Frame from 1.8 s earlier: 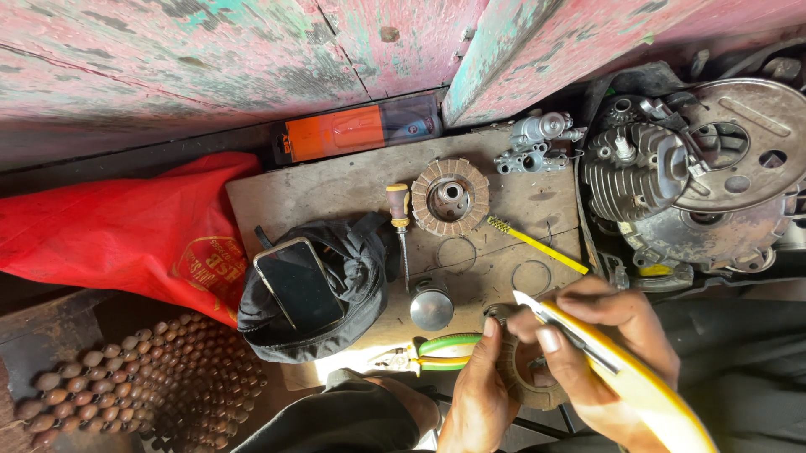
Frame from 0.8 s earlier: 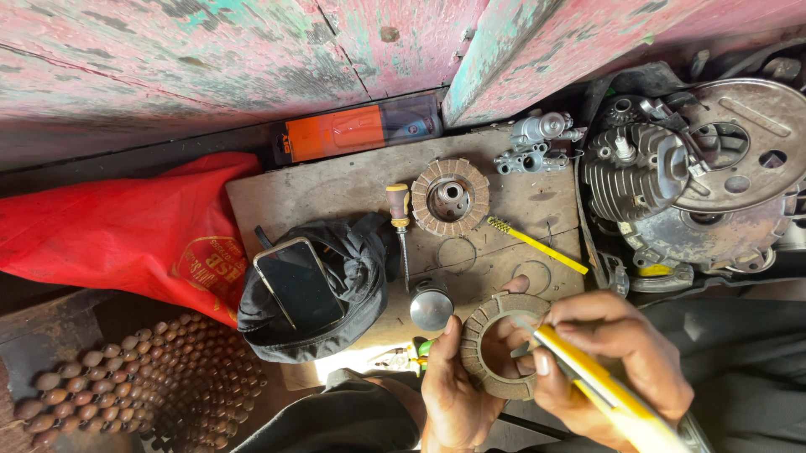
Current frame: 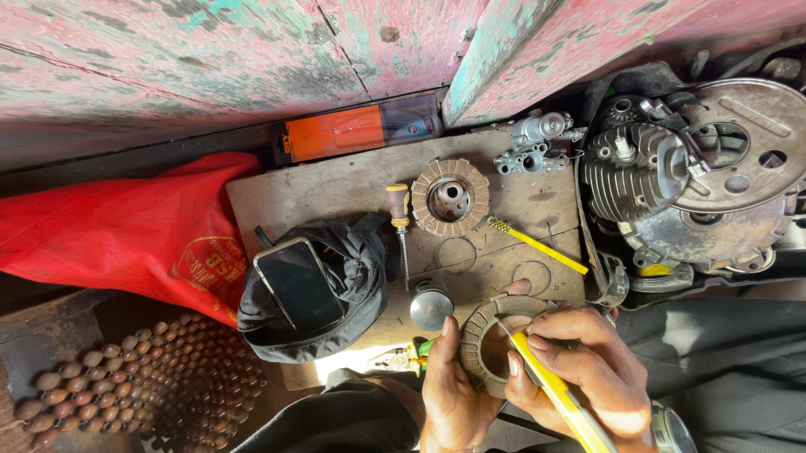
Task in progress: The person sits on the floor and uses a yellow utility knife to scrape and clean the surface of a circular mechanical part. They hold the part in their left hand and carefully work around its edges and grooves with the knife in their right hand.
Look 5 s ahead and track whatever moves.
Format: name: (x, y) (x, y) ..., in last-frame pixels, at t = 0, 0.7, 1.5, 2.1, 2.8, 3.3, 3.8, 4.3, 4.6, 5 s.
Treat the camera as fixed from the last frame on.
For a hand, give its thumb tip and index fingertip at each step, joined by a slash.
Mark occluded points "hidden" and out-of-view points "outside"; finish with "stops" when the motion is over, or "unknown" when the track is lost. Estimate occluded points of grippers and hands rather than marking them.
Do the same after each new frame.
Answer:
grooved ring-shaped clutch plate: (509, 346) (508, 346) (508, 355) (509, 356) (511, 358) stops
left hand: (448, 324)/(515, 300) (451, 328)/(498, 310) (459, 340)/(512, 303) (457, 338)/(515, 302) (461, 343)/(510, 311) (463, 341)/(519, 306) (464, 341)/(518, 307) (461, 345)/(509, 320) (460, 343)/(509, 317) (465, 343)/(523, 309)
right hand: (506, 360)/(535, 355) (498, 352)/(524, 356) (495, 357)/(529, 364) (503, 362)/(535, 370) (499, 359)/(533, 362) (500, 366)/(537, 372) (502, 366)/(534, 371) (507, 367)/(542, 379) (504, 377)/(544, 384) (511, 376)/(545, 380)

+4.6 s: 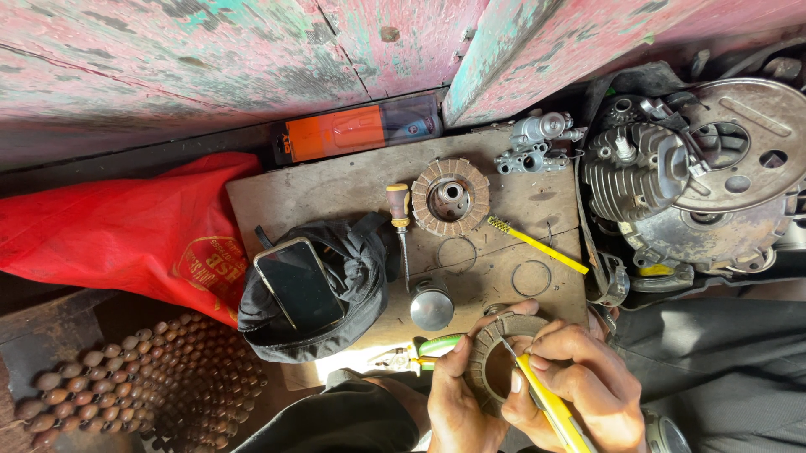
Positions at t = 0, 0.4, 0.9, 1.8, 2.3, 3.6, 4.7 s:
left hand: (460, 345)/(509, 319) (464, 345)/(522, 310) (460, 347)/(511, 316) (464, 351)/(508, 326) (464, 352)/(516, 317) (468, 355)/(531, 316) (468, 350)/(528, 313)

